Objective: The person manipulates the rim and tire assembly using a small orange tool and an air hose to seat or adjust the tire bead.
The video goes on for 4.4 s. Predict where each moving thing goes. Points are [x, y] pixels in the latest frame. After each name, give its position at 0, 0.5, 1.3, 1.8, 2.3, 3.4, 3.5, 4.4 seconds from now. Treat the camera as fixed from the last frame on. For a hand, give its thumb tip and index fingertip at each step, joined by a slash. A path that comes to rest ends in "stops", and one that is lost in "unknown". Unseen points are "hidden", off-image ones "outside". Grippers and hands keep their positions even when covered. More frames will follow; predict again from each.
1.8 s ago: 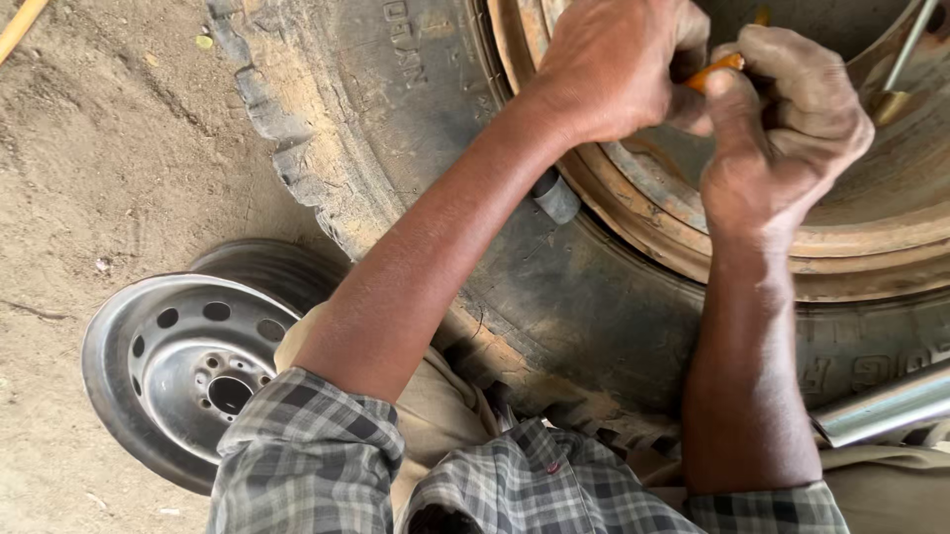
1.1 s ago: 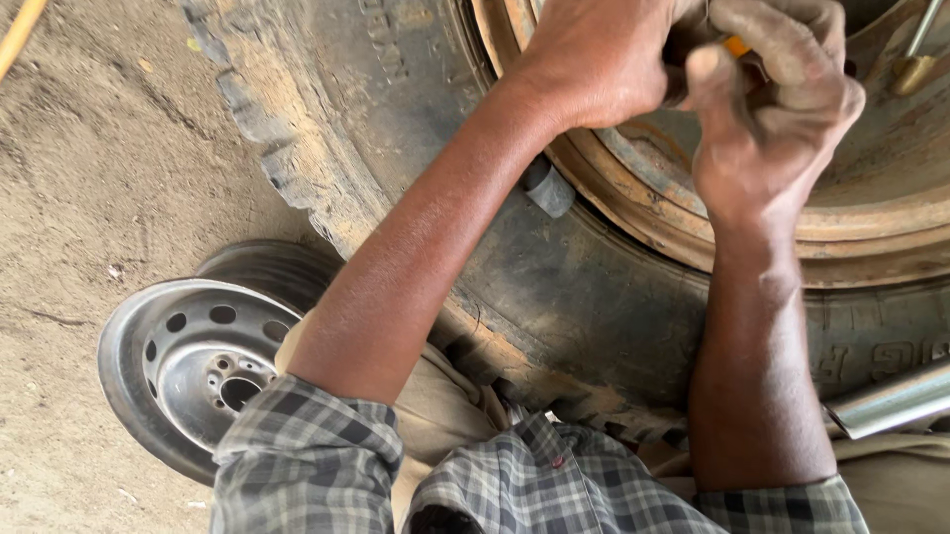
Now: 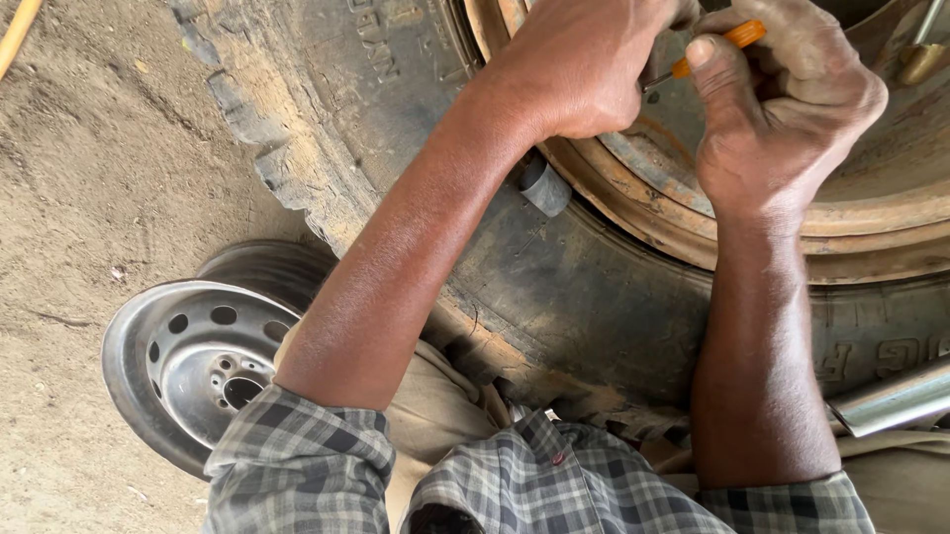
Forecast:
left hand: [620, 75]/[664, 28] [614, 79]/[648, 50] [629, 85]/[667, 52] [665, 89]/[665, 78] [681, 82]/[679, 39] [700, 72]/[684, 64] [669, 65]/[656, 75] [622, 90]/[644, 74]
right hand: [695, 54]/[724, 17] [697, 46]/[733, 8] [658, 64]/[708, 37] [688, 59]/[721, 24] [700, 47]/[714, 18] [755, 44]/[739, 56] [754, 46]/[743, 65] [782, 25]/[760, 46]

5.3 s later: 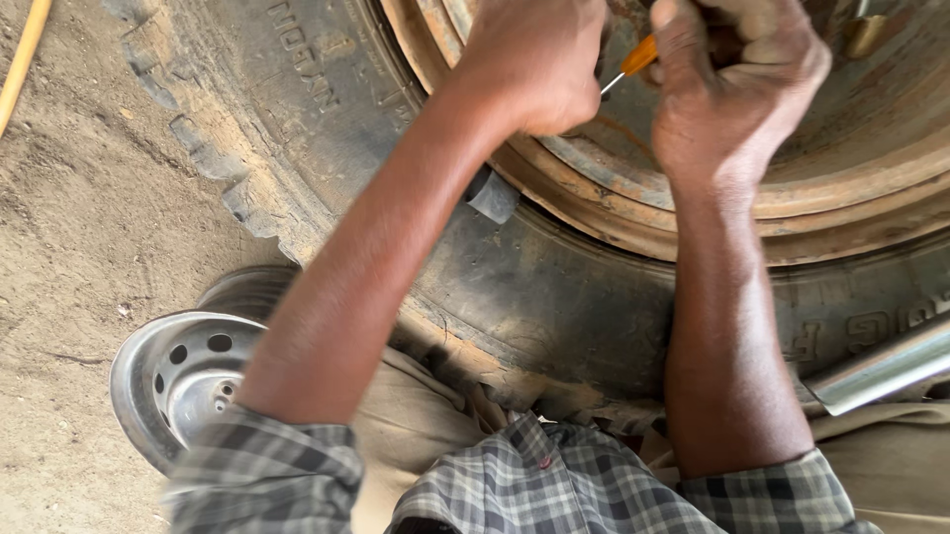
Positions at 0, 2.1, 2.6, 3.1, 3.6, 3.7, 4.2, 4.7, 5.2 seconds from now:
small orange-handled screwdriver tool: [640, 56] hidden hidden hidden [720, 60] [719, 54] [711, 48] [668, 40] [633, 49]
left hand: [560, 80]/[574, 63] [681, 87]/[690, 73] [691, 91]/[693, 85] [669, 101]/[659, 122] [670, 88]/[666, 84] [665, 90]/[655, 100] [658, 85]/[653, 92] [583, 81]/[593, 60] [582, 121]/[582, 77]
right hand: outside [668, 40]/[647, 42] [648, 41]/[633, 42] [654, 44]/[642, 46] [740, 30]/[728, 30] [742, 27]/[732, 26] [747, 16]/[753, 11] outside outside

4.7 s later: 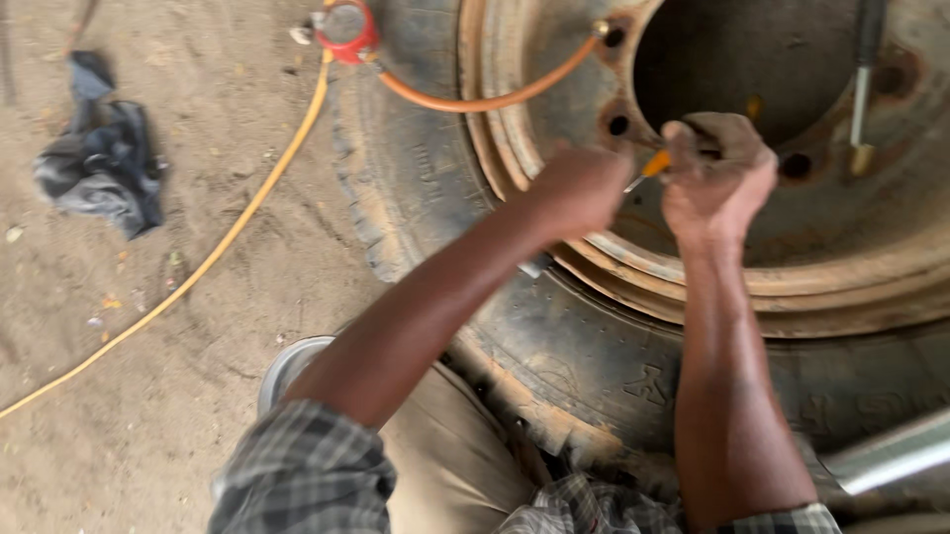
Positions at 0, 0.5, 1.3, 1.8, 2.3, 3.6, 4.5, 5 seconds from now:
small orange-handled screwdriver tool: [656, 163] [631, 169] [618, 172] [628, 174] [638, 177] [645, 170] [648, 157] [646, 154]
left hand: [603, 189]/[611, 175] [601, 216]/[600, 186] [593, 209]/[595, 194] [606, 197]/[605, 188] [604, 180]/[599, 172] [606, 157]/[606, 144] [579, 140]/[590, 128] [590, 133]/[598, 127]
right hand: [681, 131]/[690, 125] [634, 134]/[654, 130] [615, 148]/[639, 141] [606, 163]/[630, 162] [642, 164]/[670, 177] [635, 191]/[632, 177] [626, 184]/[630, 140] [642, 182]/[647, 176]

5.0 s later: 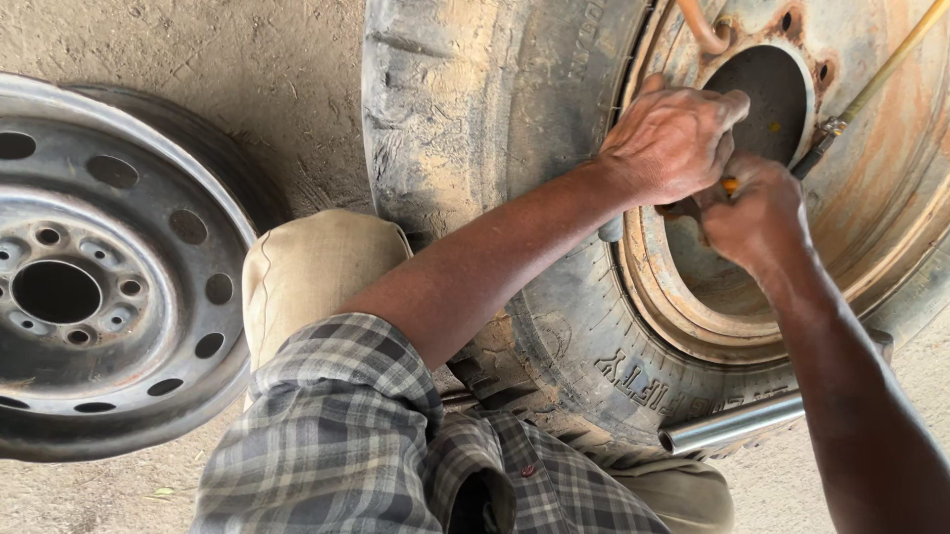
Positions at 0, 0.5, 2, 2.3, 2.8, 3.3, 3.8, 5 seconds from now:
left hand: [715, 128]/[716, 128] [717, 132]/[728, 118] [718, 137]/[725, 122] [720, 135]/[729, 122] [719, 135]/[730, 121] [709, 130]/[724, 119] [716, 133]/[740, 112] [705, 197]/[751, 122]
right hand: [704, 203]/[703, 199] [693, 204]/[708, 184] [705, 208]/[711, 193] [697, 205]/[703, 196] [699, 209]/[705, 194] [692, 204]/[702, 176] [698, 192]/[686, 185] [696, 180]/[697, 203]

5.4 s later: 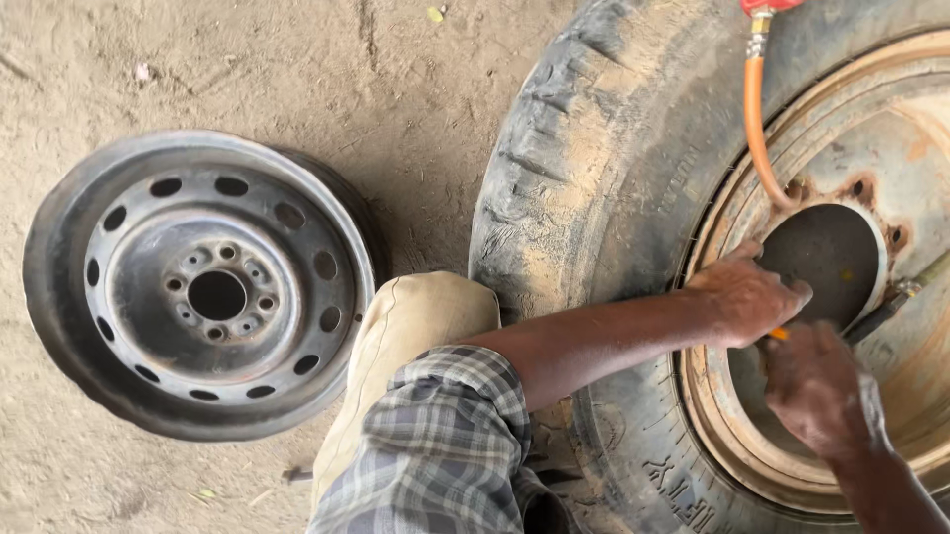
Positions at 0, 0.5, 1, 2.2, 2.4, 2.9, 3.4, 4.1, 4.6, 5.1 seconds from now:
small orange-handled screwdriver tool: [778, 334] hidden hidden [808, 331] [805, 340] [798, 360] hidden hidden hidden hidden
left hand: [773, 304]/[783, 290] [766, 306]/[788, 292] [782, 309]/[804, 284] [777, 317]/[787, 308] [776, 313]/[779, 316] [777, 344]/[781, 342] [756, 320]/[799, 290] [813, 294]/[846, 275] [783, 277]/[834, 265] [783, 269]/[824, 266]
right hand: [772, 342]/[797, 328] [779, 350]/[789, 357] [776, 345]/[776, 319] [786, 330]/[794, 318] [787, 348]/[786, 320] [776, 351]/[785, 354] [781, 329]/[771, 349] [785, 332]/[768, 337] [756, 340]/[767, 351] [757, 349]/[749, 346]

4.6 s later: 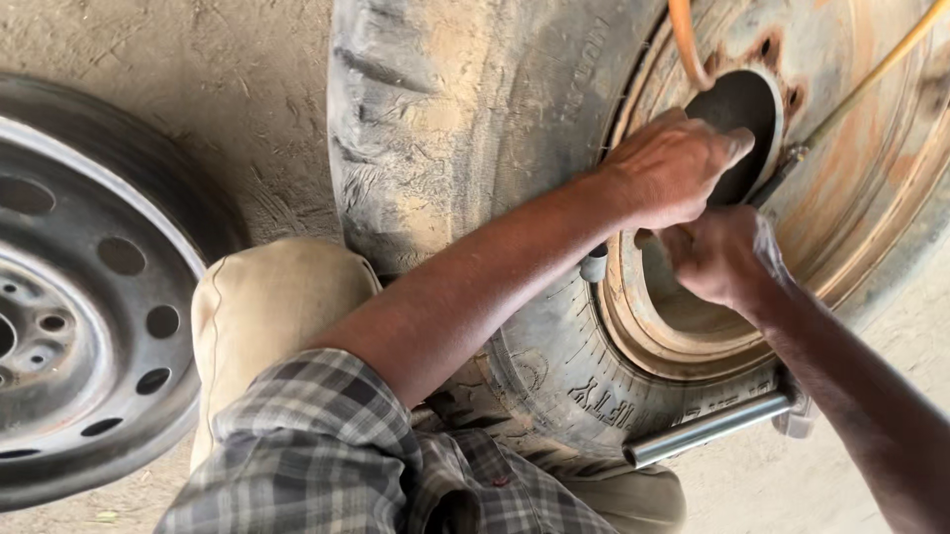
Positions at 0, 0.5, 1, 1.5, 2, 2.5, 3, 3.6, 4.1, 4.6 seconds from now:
small orange-handled screwdriver tool: hidden hidden hidden hidden [679, 226] [674, 223] [690, 224] [711, 224] [693, 239] [697, 193]
left hand: [685, 159]/[735, 135] [685, 150]/[725, 137] [688, 164]/[714, 150] [685, 155]/[736, 129] [682, 164]/[721, 142] [686, 150]/[722, 136] [708, 170]/[719, 160] [682, 208]/[683, 201] [680, 210]/[672, 216] [668, 194]/[663, 184]
right hand: [663, 233]/[674, 241] [665, 241]/[657, 238] [657, 228]/[650, 233] [674, 221]/[658, 220] [653, 230]/[666, 229] [696, 221]/[674, 240] [681, 223]/[669, 235] [697, 238]/[703, 221] [687, 239]/[672, 237] [729, 193]/[732, 201]

